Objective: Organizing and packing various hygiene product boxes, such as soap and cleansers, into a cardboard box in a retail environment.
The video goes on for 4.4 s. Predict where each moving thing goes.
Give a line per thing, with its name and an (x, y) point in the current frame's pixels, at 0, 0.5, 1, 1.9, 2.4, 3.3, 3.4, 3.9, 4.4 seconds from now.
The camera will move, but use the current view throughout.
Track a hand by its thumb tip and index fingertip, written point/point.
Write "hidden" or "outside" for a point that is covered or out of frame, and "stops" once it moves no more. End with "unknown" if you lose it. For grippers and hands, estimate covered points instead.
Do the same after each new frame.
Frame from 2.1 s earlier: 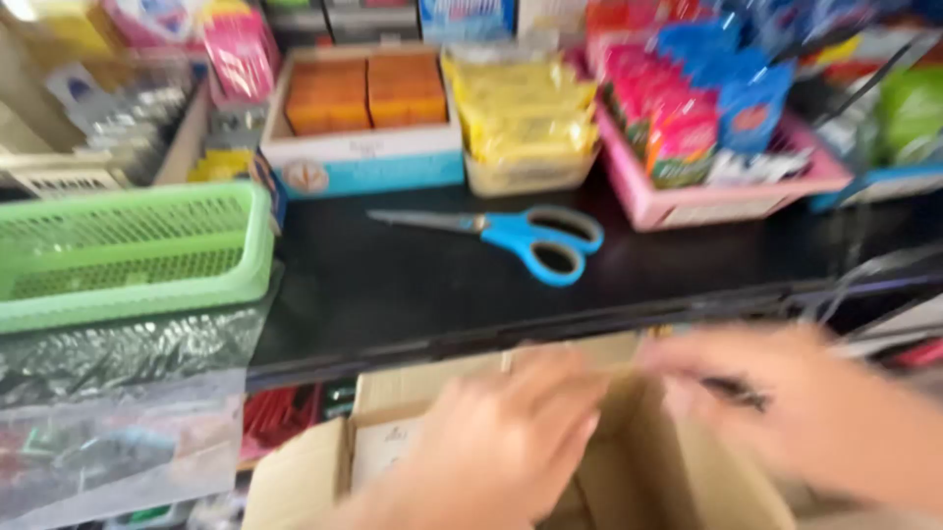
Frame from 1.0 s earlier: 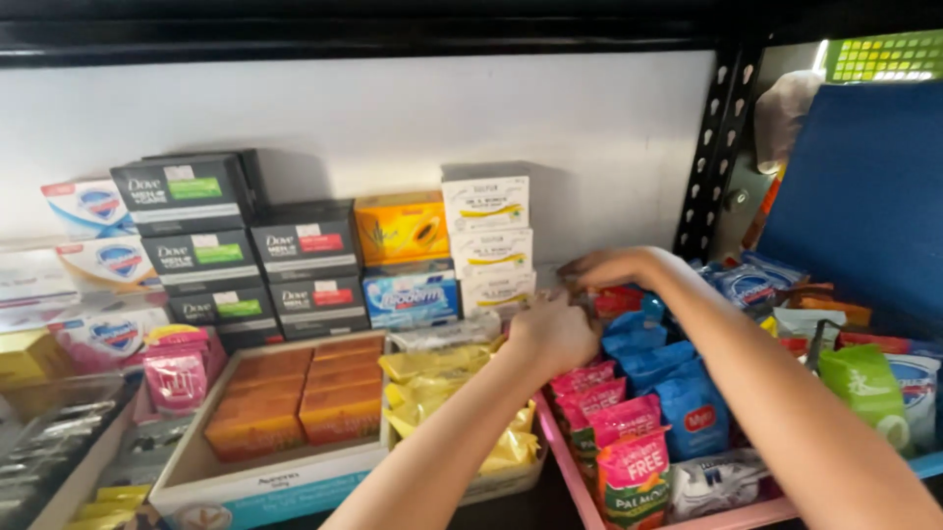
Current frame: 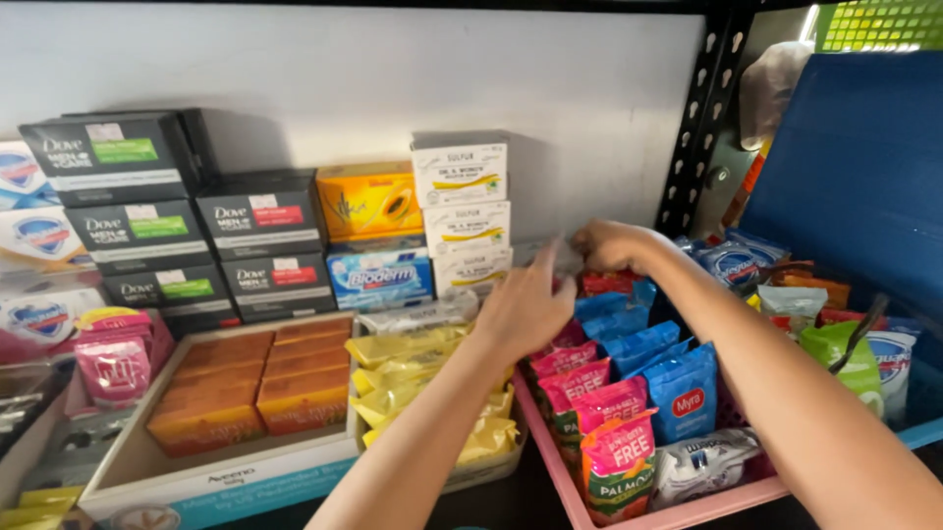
pair of white Dove soap boxes: hidden hidden (545, 268) (547, 262) (548, 262) (618, 162) (643, 196) outside outside
left hand: (568, 288)/(557, 258) (574, 255)/(549, 205) (598, 292)/(560, 314) (594, 285)/(565, 307) (595, 286)/(565, 306) (608, 218)/(544, 148) (626, 206)/(519, 145) outside outside
right hand: (592, 271)/(579, 267) (580, 280)/(559, 272) (576, 293)/(564, 259) (571, 282)/(569, 248) (574, 281)/(570, 247) (653, 171)/(642, 125) (682, 198)/(665, 153) outside outside

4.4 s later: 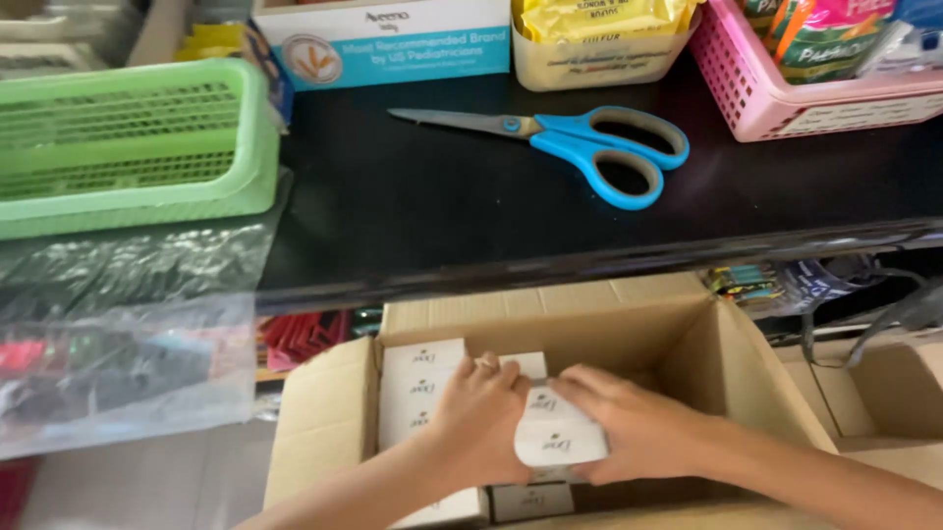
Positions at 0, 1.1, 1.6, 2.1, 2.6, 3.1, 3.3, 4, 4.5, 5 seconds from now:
pair of white Dove soap boxes: (560, 427) (519, 382) (512, 377) stops
white Dove soap box: hidden hidden hidden hidden outside outside outside (931, 130) (557, 418) (535, 454)
left hand: (526, 471)/(514, 387) (526, 436)/(530, 420) (587, 477)/(617, 447) outside outside outside outside (893, 105)/outside (521, 441)/(518, 397) (509, 477)/(499, 431)
right hand: (581, 479)/(549, 383) (578, 428)/(523, 375) (686, 445)/(625, 388) outside outside outside outside (942, 156)/(941, 60) (570, 447)/(559, 398) (562, 478)/(557, 438)

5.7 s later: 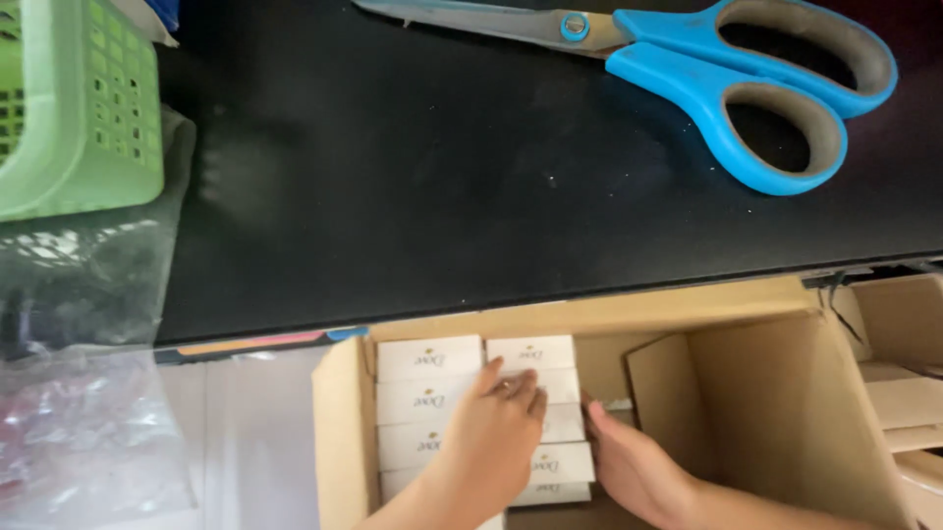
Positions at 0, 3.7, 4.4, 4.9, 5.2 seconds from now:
white Dove soap box: (557, 464) (577, 494) stops
white and yellow sulfur soap box: hidden outside (625, 518) (605, 525) (594, 518)
white and yellow sulfur soap box: hidden hidden (737, 472) (700, 458) (692, 446)

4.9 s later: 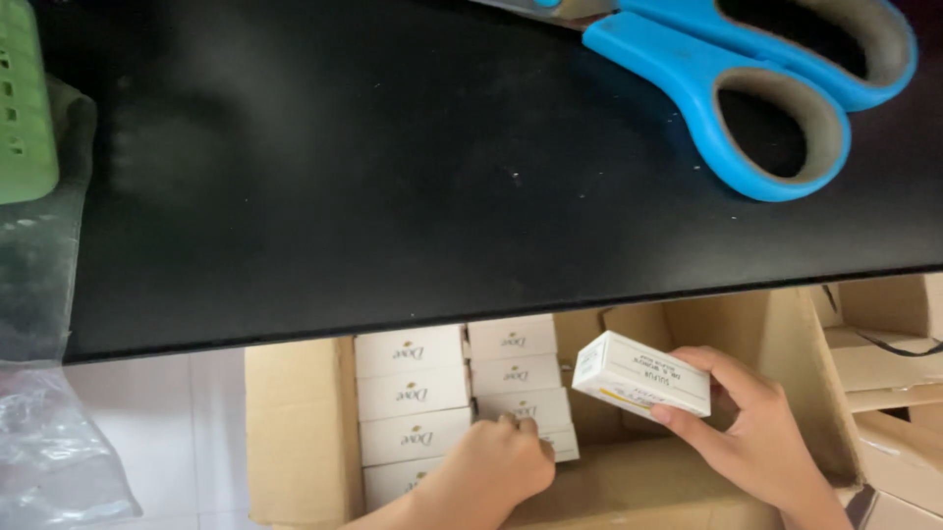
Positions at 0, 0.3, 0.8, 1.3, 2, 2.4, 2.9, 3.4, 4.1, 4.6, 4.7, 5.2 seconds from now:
white and yellow sulfur soap box: (558, 445) (548, 439) (516, 427) stops
white and yellow sulfur soap box: (642, 378) (635, 367) (520, 299) (519, 289) (489, 340) stops
left hand: (507, 470)/(509, 462) (515, 461)/(510, 465) (478, 373)/(491, 347) (479, 348)/(500, 295) outside unknown
right hand: (662, 411)/(673, 359) (653, 395)/(668, 345) (546, 323)/(555, 278) (549, 297)/(564, 267) (923, 442)/(831, 354) unknown

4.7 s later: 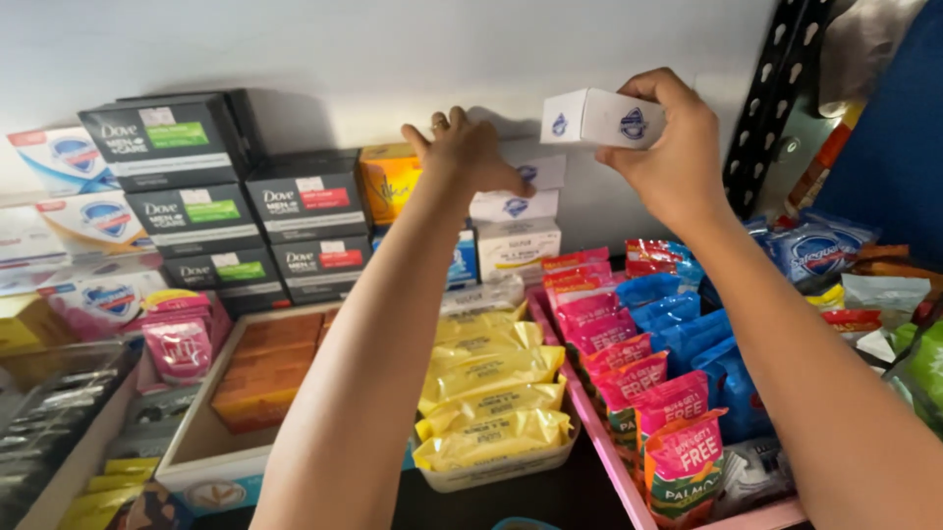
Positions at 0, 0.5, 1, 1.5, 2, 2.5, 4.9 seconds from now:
white Safeguard soap box: (600, 119) (612, 102) (675, 237) outside outside outside hidden
white Safeguard soap box: (530, 168) (512, 119) (485, 321) outside outside outside outside
left hand: (526, 203)/(484, 133) (498, 158)/(506, 75) (496, 318)/(433, 267) outside outside outside unknown
right hand: (599, 155)/(625, 103) (627, 126)/(654, 77) (641, 321)/(695, 242) outside outside outside unknown

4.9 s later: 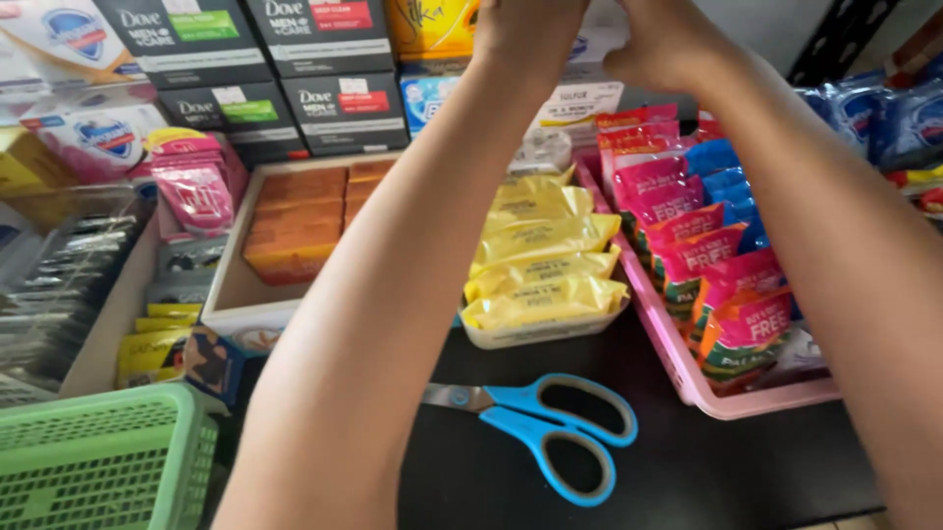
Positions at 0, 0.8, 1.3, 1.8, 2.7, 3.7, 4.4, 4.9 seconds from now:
white Safeguard soap box: hidden (593, 24) outside outside outside (483, 107) outside outside
white Safeguard soap box: hidden hidden hidden hidden (570, 50) hidden outside outside

